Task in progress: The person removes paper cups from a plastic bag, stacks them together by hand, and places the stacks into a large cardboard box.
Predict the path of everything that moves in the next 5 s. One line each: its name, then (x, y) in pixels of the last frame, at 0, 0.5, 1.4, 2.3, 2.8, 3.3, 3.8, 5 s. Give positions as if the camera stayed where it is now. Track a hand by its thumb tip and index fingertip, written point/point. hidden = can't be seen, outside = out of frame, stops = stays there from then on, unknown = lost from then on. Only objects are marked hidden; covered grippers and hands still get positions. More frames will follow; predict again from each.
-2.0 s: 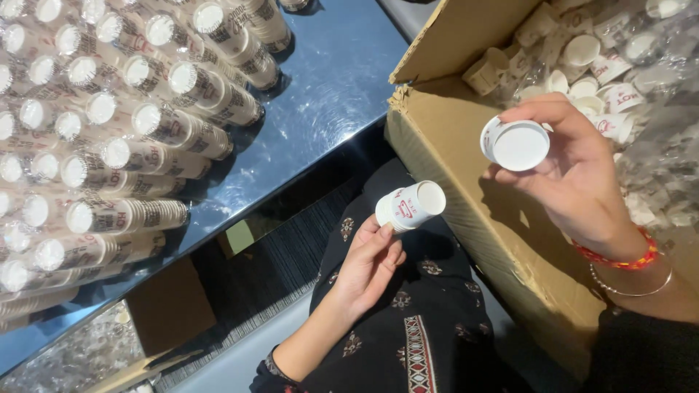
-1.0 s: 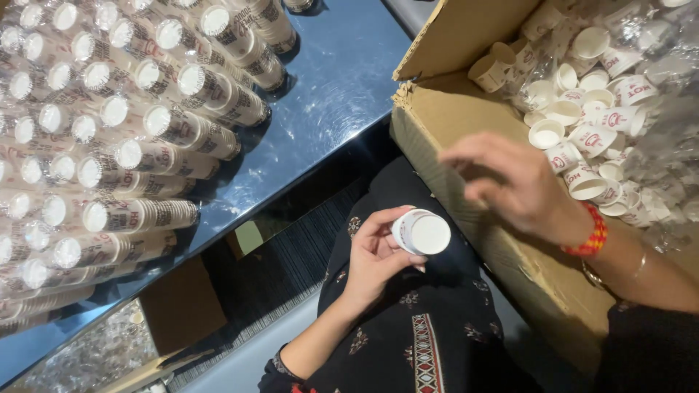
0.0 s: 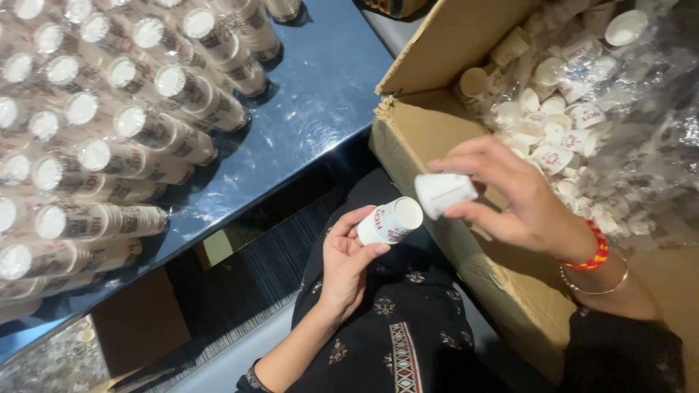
stack of white paper cups: (389, 222) (394, 224) (395, 229) (387, 224) (399, 240) (392, 235) (389, 226) (395, 232)
white printed paper cup: (476, 83) (476, 83) (454, 104) (443, 200) (410, 239) hidden hidden hidden
white printed paper cup: hidden hidden hidden (462, 81) (462, 81) (460, 83) (463, 136) (414, 224)
left hand: (387, 248)/(375, 210) (386, 251)/(373, 211) (383, 252)/(374, 217) (382, 247)/(371, 212) (398, 262)/(385, 216) (394, 264)/(385, 215) (395, 254)/(381, 208) (391, 256)/(381, 215)
right hand: (448, 214)/(441, 168) (451, 140)/(444, 120) (481, 104)/(475, 93) (437, 228)/(425, 184) (412, 263)/(389, 220) (473, 113)/(465, 99) (473, 159)/(471, 111) (410, 268)/(409, 229)

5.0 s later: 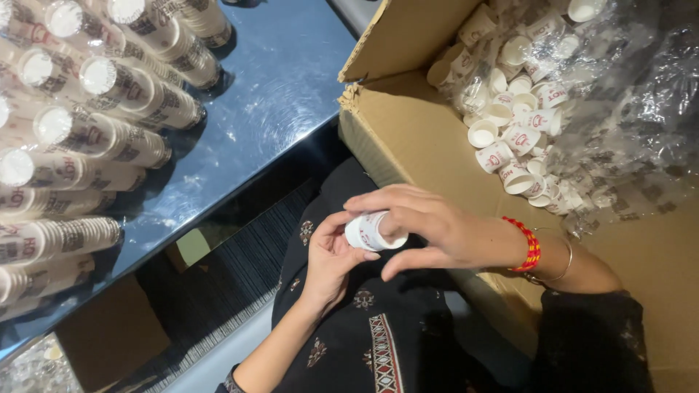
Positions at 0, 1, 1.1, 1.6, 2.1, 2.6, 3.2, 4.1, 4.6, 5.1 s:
stack of white paper cups: (374, 231) (398, 231) (390, 226) (377, 232) (314, 205) (332, 202) (371, 212) (367, 210) (301, 186) (372, 202)
white printed paper cup: hidden (423, 190) (421, 194) (389, 232) hidden hidden hidden hidden hidden hidden
white printed paper cup: hidden (442, 81) (442, 81) (442, 81) (442, 81) (442, 88) (472, 109) (418, 200) hidden hidden
white printed paper cup: hidden hidden hidden hidden hidden hidden hidden (522, 152) (496, 155) (453, 145)
left hand: (372, 254)/(359, 213) (389, 259)/(385, 215) (385, 254)/(378, 210) (383, 256)/(374, 207) (339, 227)/(318, 183) (347, 229)/(330, 183) (379, 241)/(368, 193) (376, 241)/(365, 192) (331, 213)/(306, 179) (378, 230)/(364, 183)
right hand: (390, 269)/(387, 229) (446, 188)/(414, 151) (438, 205)/(400, 159) (410, 246)/(373, 198) (445, 95)/(443, 76) (448, 96)/(463, 86) (457, 104)/(468, 107) (397, 245)/(387, 208) (508, 160)/(495, 138) (461, 163)/(461, 123)

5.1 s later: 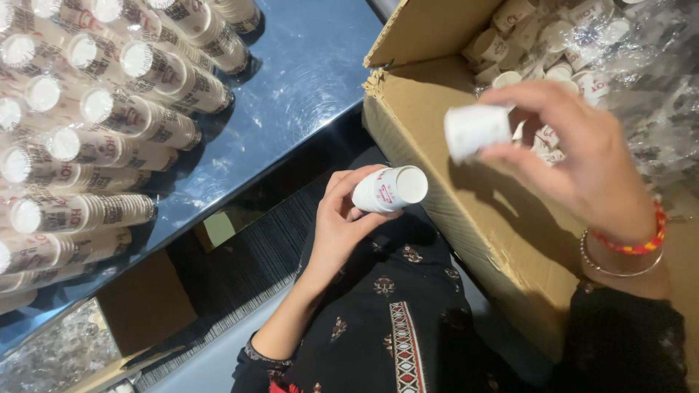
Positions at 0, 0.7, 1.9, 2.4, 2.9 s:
stack of white paper cups: (389, 189) (404, 202) (383, 183) (394, 187) (392, 199)
white printed paper cup: hidden (524, 139) (506, 123) (490, 101) (426, 186)
left hand: (394, 218)/(382, 170) (408, 230)/(398, 181) (386, 216)/(375, 172) (396, 220)/(385, 177) (391, 220)/(384, 180)
right hand: (486, 150)/(488, 107) (542, 128)/(547, 107) (515, 138)/(503, 110) (494, 128)/(485, 94) (424, 196)/(386, 162)

